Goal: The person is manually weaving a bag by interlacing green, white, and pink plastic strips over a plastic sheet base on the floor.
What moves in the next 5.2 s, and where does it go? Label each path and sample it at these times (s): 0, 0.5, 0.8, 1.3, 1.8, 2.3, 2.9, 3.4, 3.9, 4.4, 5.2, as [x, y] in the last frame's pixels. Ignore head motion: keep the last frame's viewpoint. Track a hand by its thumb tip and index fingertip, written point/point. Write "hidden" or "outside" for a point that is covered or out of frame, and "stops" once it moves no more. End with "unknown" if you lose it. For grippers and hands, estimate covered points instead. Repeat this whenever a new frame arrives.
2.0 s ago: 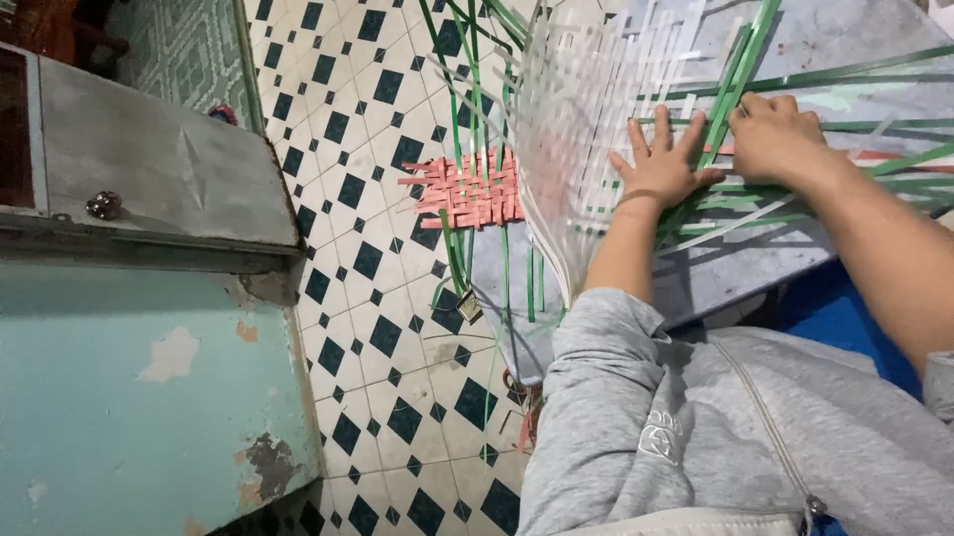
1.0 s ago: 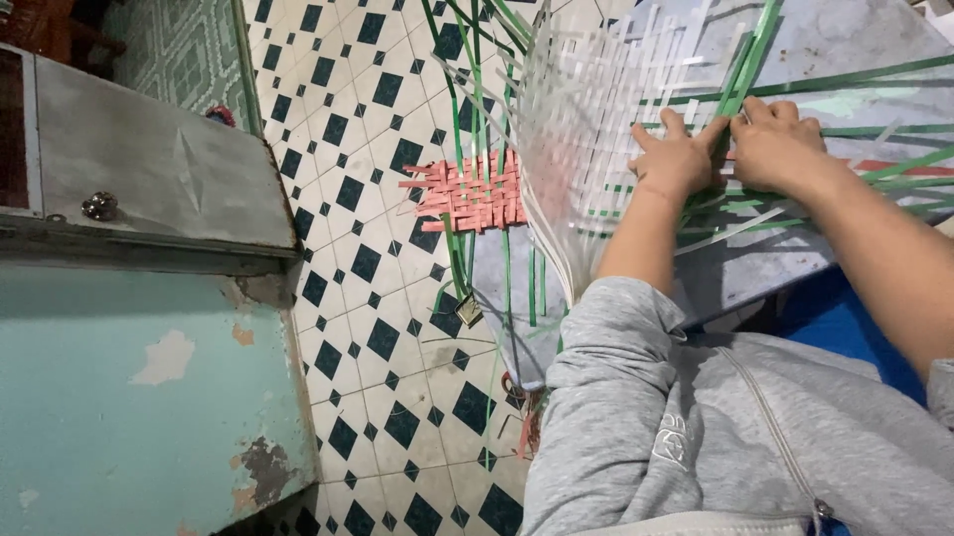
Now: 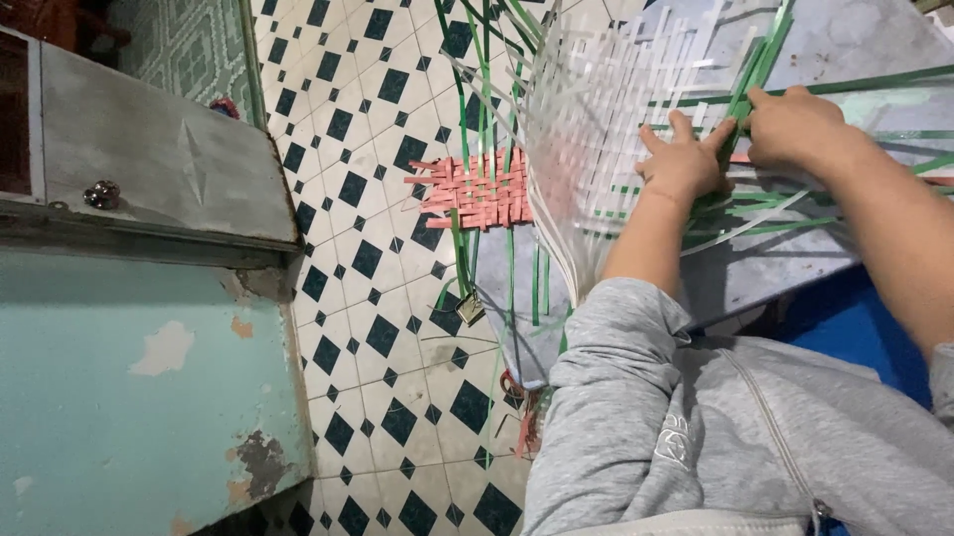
right hand: [755, 149]/[746, 127] [742, 153]/[751, 114] [744, 146]/[756, 110] [737, 153]/[759, 117] [743, 148]/[753, 111] [741, 151]/[752, 111] [748, 142]/[746, 130] [745, 143]/[753, 110] [745, 144]/[749, 139] stops

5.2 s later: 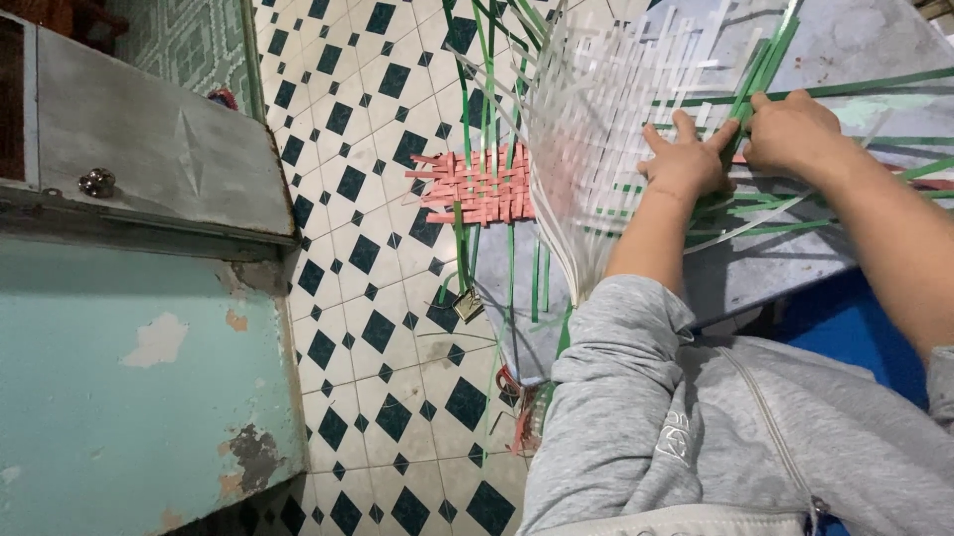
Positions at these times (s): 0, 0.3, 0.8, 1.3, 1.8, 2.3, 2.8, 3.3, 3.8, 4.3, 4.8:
right hand: [747, 145]/[750, 134] [749, 146]/[752, 114] [747, 144]/[754, 142] [748, 145]/[750, 128] [755, 140]/[748, 121] [751, 149]/[742, 121] stops

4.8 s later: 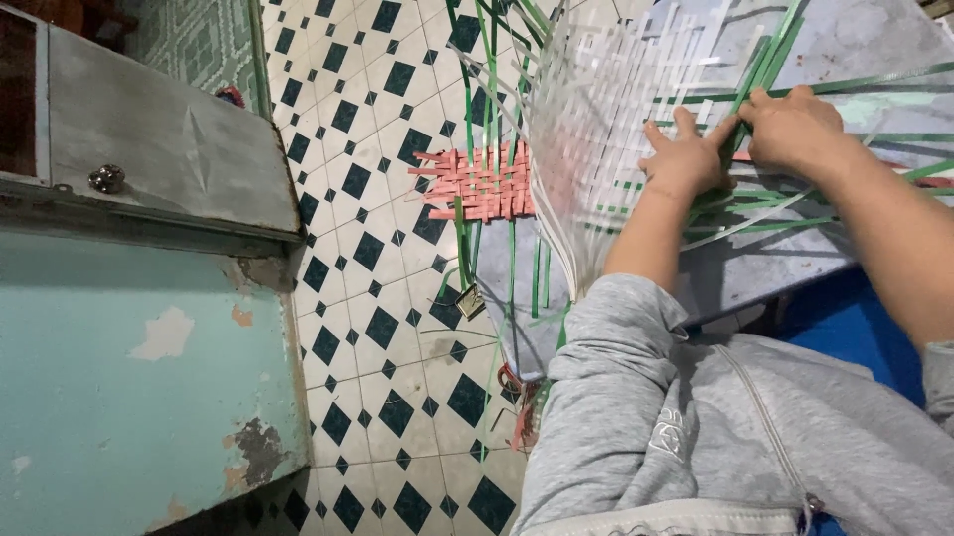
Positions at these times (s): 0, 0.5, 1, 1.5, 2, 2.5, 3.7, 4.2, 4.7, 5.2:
left hand: [733, 175]/[731, 113] [716, 195]/[705, 135] [705, 207]/[706, 141] [708, 206]/[707, 134] [689, 191]/[709, 141] [692, 206]/[706, 131] [686, 205]/[706, 132] [691, 203]/[705, 127] [691, 202]/[707, 129] [702, 210]/[708, 128]
right hand: [751, 145]/[743, 112] [745, 149]/[743, 103] [756, 142]/[745, 108] [740, 147]/[743, 111] [729, 194]/[720, 198] [753, 206]/[728, 208] [723, 208]/[716, 206] [732, 211]/[729, 211] [741, 207]/[732, 214] [730, 204]/[726, 211]

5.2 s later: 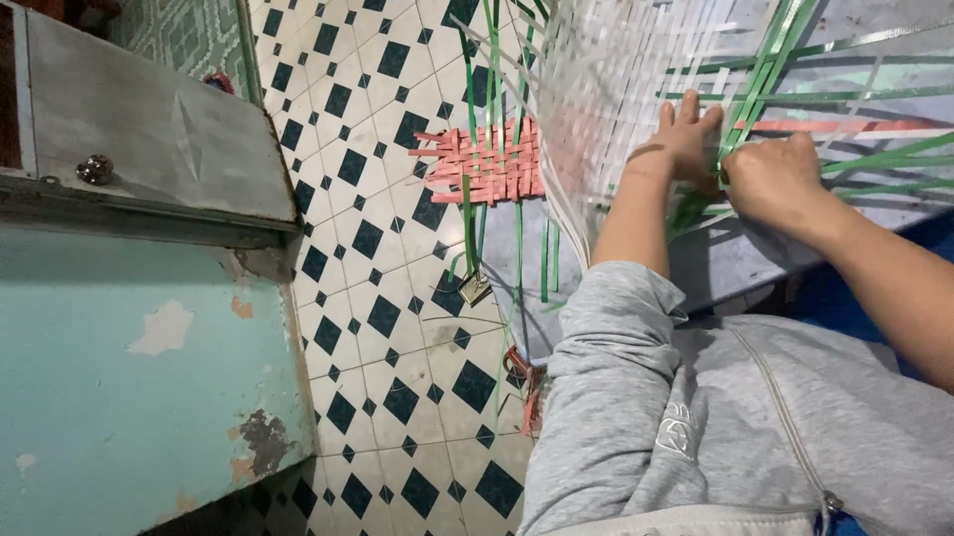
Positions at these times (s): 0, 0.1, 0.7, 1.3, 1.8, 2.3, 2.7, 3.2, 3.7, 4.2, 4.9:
right hand: [742, 184]/[737, 191] [741, 184]/[738, 190] [737, 185]/[740, 192] [738, 189]/[729, 197] [735, 189]/[726, 186] [731, 183]/[731, 192] [730, 181]/[728, 181] [729, 188]/[730, 183] [719, 190]/[726, 182] [726, 186]/[729, 189] [729, 193]/[724, 192]

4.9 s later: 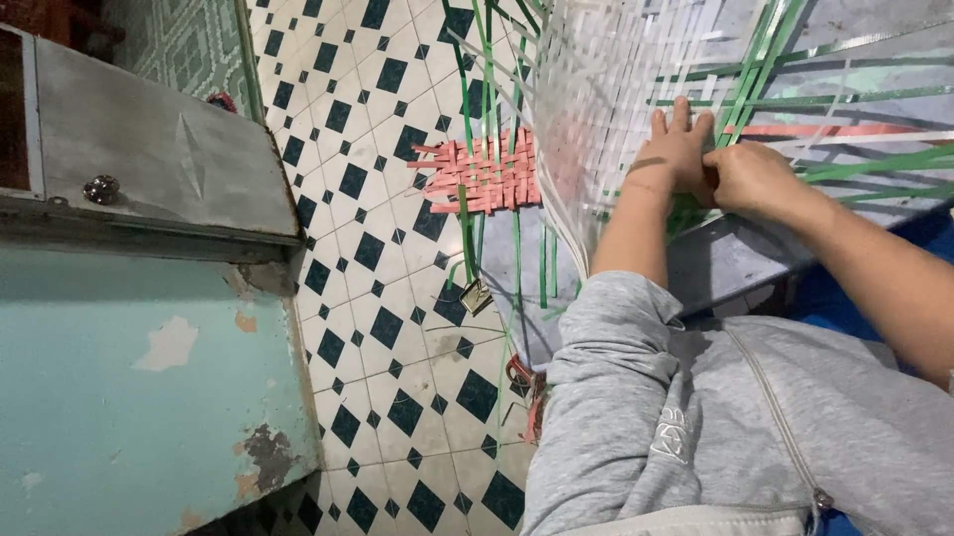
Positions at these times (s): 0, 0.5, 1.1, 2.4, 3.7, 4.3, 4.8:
white and green woven plastic strip panel: [650, 98] [650, 98] [650, 99] [652, 108] [639, 148] [656, 126] [706, 106]
left hand: [708, 201]/[709, 114] [703, 196]/[707, 113] [705, 198]/[708, 114] [707, 212]/[717, 125] [599, 317]/[576, 279] [665, 356]/[661, 331] [667, 332]/[665, 295]
right hand: [723, 197]/[717, 196] [719, 198]/[717, 196] [717, 200]/[713, 198] [723, 222]/[730, 221] [727, 236]/[730, 224] [741, 213]/[735, 211] [702, 272]/[709, 256]

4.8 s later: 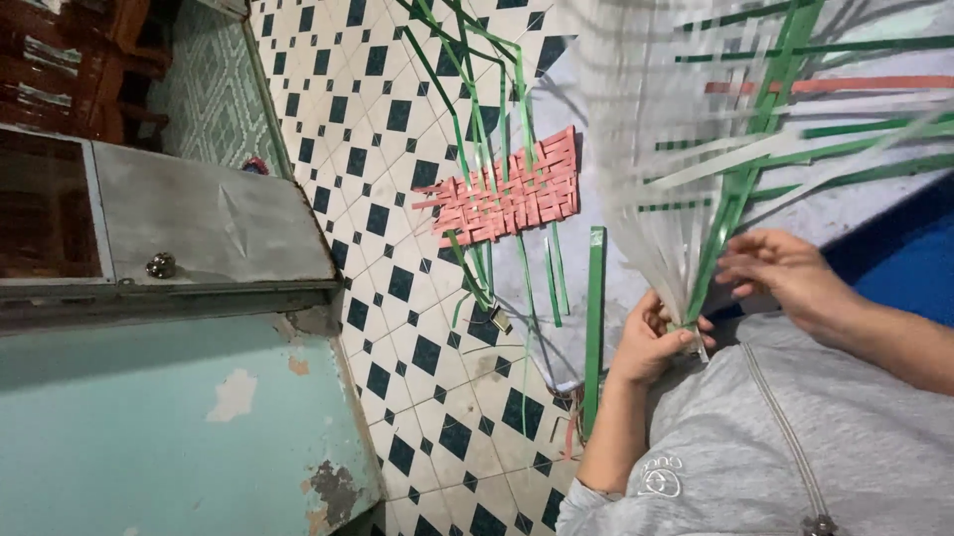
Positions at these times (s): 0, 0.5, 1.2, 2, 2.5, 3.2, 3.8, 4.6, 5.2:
white and green woven plastic strip panel: [696, 101] [670, 112] [675, 112] [682, 114] [678, 113] [635, 125] [650, 114] [653, 116] [645, 120]
left hand: [694, 333]/[689, 294] [695, 333]/[689, 298] [643, 325]/[679, 307] [631, 354]/[662, 332] [639, 357]/[664, 339] [658, 352]/[651, 341] [648, 347]/[650, 338] [639, 350]/[646, 345] [640, 343]/[641, 343]
right hand: [726, 265]/[732, 247] [717, 270]/[733, 252] [680, 272]/[670, 261] [681, 280]/[672, 264] [678, 259]/[699, 274] [672, 310]/[678, 323] [680, 338]/[691, 334] [647, 338]/[686, 359] [653, 335]/[683, 347]

